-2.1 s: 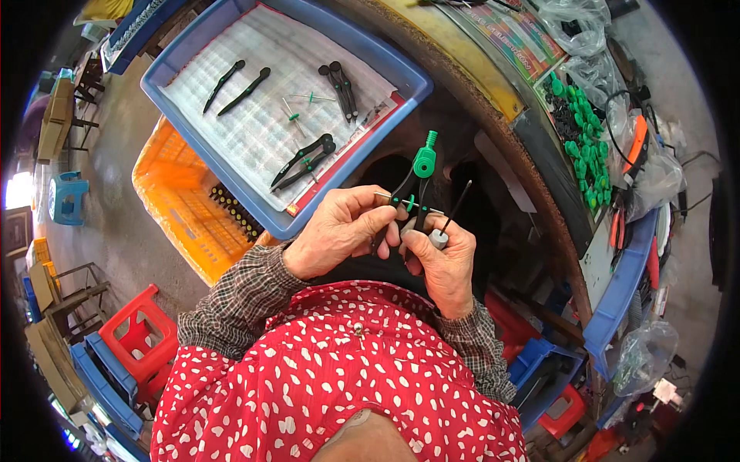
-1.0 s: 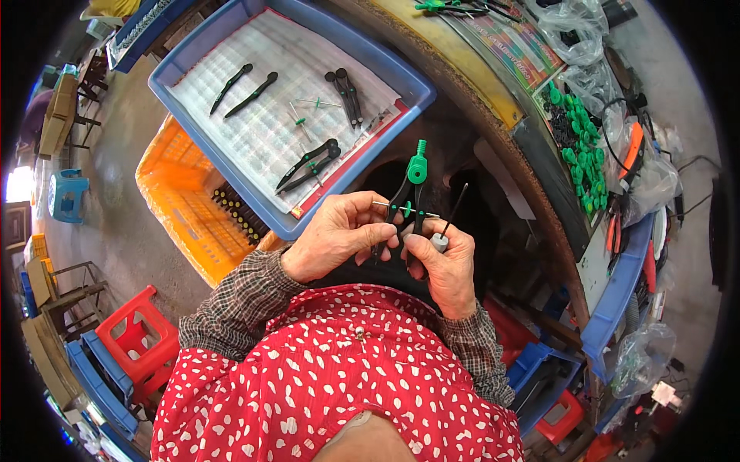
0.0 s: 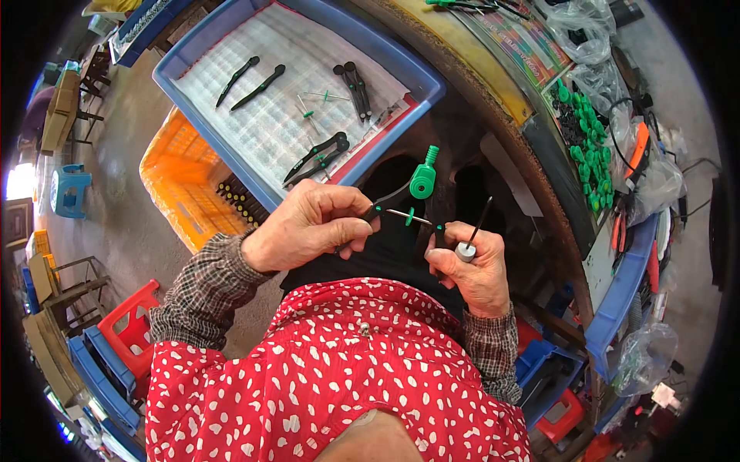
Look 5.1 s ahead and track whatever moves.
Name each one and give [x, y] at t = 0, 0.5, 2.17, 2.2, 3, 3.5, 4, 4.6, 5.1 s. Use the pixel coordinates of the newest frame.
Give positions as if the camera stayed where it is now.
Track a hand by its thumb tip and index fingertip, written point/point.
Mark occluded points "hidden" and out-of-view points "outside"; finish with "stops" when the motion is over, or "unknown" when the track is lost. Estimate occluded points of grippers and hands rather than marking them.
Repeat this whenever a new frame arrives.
black drawing compass with green head: [415, 203] [421, 200] [418, 198] [418, 197] [418, 203] [421, 208] [425, 207] [433, 194] [444, 214]
small screwdriver with silver handle and black shaft: [472, 238] [461, 236] [443, 231] [443, 230] [454, 230] [483, 243] [473, 240] [465, 229] [494, 256]
left hand: [370, 232]/[374, 233] [388, 226]/[395, 226] [414, 194]/[423, 179] [414, 194]/[422, 179] [406, 228]/[404, 227] [383, 233]/[384, 234] [393, 226]/[386, 235] [414, 218]/[416, 228] [403, 234]/[400, 244]
right hand: [428, 253]/[431, 252] [415, 242]/[419, 246] [405, 246]/[404, 233] [405, 246]/[405, 232] [417, 242]/[413, 233] [436, 257]/[440, 252] [431, 252]/[435, 252] [421, 231]/[422, 234] [443, 264]/[447, 257]

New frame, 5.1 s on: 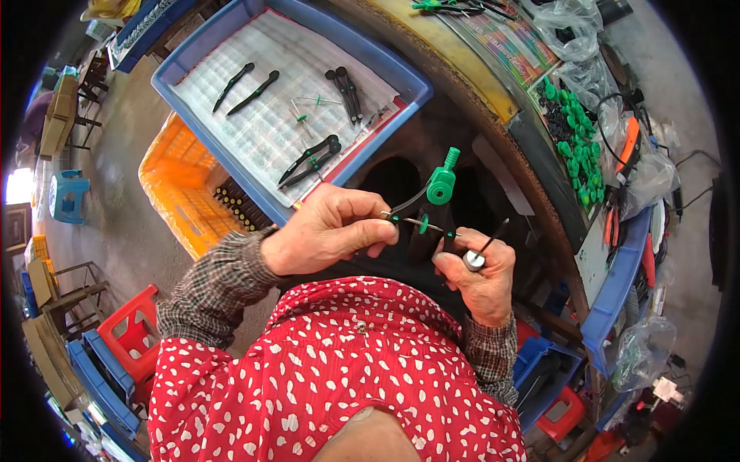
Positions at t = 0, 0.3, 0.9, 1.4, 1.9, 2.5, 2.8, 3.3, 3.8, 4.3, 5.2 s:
black drawing compass with green head: [431, 209] [426, 204] [434, 193] [431, 208] [424, 200] [426, 191] [428, 203] [421, 207] [421, 192] [425, 212] [420, 187]
small screwdriver with silver handle and black shaft: [482, 249] [484, 243] [463, 225] [482, 248] [475, 240] [457, 225] [469, 241] [476, 246] [456, 229] [475, 251] [454, 225]
left hand: [391, 228]/[389, 239] [384, 226]/[379, 236] [414, 218]/[414, 229] [393, 225]/[390, 241] [389, 219]/[387, 235] [408, 211]/[413, 222] [403, 225]/[404, 238] [376, 227]/[369, 241] [401, 214]/[407, 224] [390, 231]/[388, 246] [401, 206]/[405, 217]
right hand: [432, 258]/[436, 252] [431, 255]/[439, 251] [418, 229]/[417, 226] [433, 252]/[438, 246] [424, 244]/[432, 249] [415, 227]/[414, 220] [423, 244]/[426, 243] [424, 252]/[436, 254] [413, 231]/[413, 229] [426, 258]/[431, 253] [412, 227]/[411, 227]

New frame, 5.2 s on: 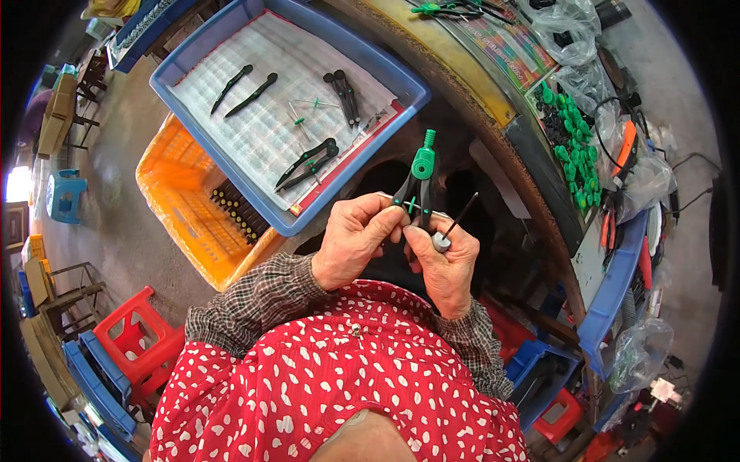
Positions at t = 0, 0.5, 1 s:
black drawing compass with green head: [416, 191] [420, 207] [409, 198]
small screwdriver with silver handle and black shaft: [450, 229] [470, 246] [459, 235]
left hand: [397, 209]/[402, 220] [383, 223]/[383, 239] [378, 217]/[376, 233]
right hand: [408, 230]/[407, 230] [420, 253]/[426, 248] [414, 241]/[422, 246]

